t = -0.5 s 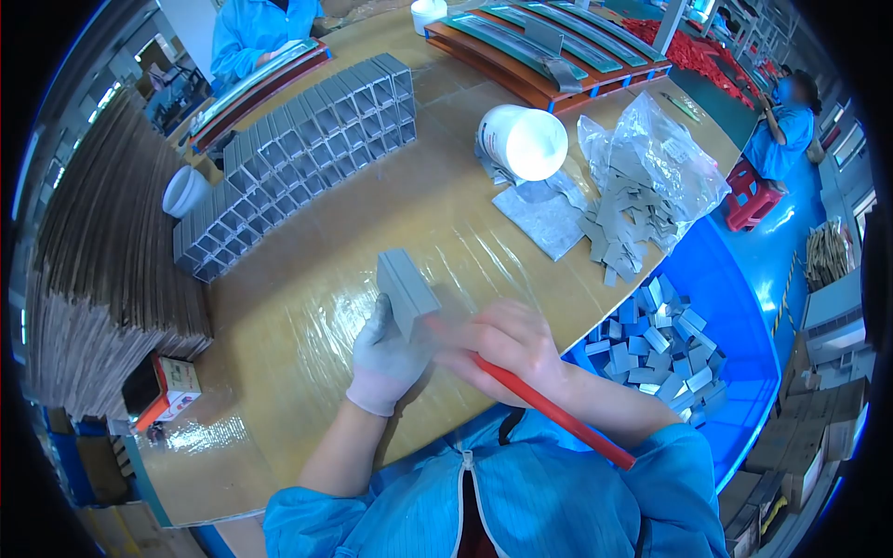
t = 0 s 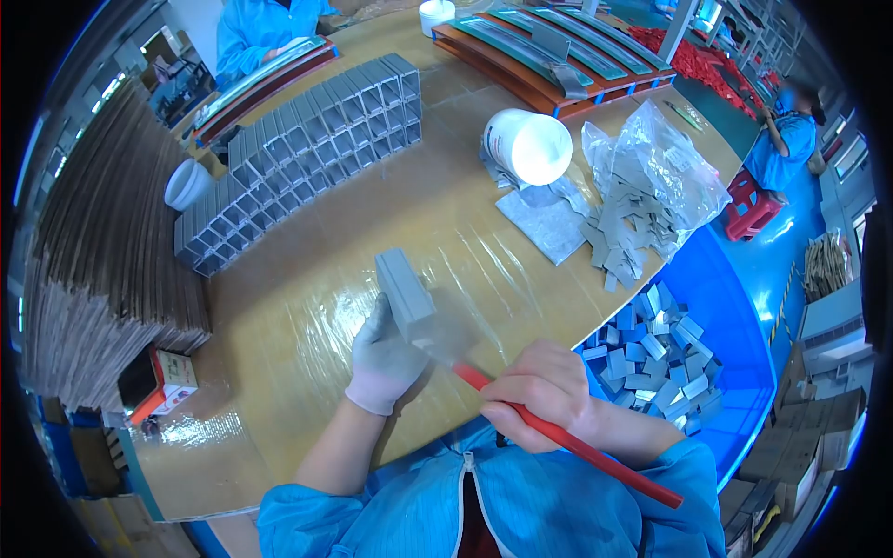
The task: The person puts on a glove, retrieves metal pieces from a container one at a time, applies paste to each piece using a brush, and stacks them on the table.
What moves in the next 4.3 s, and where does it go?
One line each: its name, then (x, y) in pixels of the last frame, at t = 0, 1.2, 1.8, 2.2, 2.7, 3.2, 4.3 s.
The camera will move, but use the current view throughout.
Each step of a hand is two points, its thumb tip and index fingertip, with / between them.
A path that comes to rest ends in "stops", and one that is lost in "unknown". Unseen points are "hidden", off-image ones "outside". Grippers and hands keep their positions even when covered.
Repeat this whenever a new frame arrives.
red-handled brush: (547, 428) (629, 268) (611, 325) (600, 329) (586, 329) (510, 312) (476, 333)
small flat grey strip: hidden hidden (567, 301) (561, 302) (504, 299) (435, 283) (423, 324)
right hand: (479, 405)/(484, 389) (617, 270)/(622, 265) (586, 326)/(596, 326) (578, 326)/(589, 322) (542, 314)/(567, 308) (465, 303)/(486, 302) (445, 326)/(438, 321)

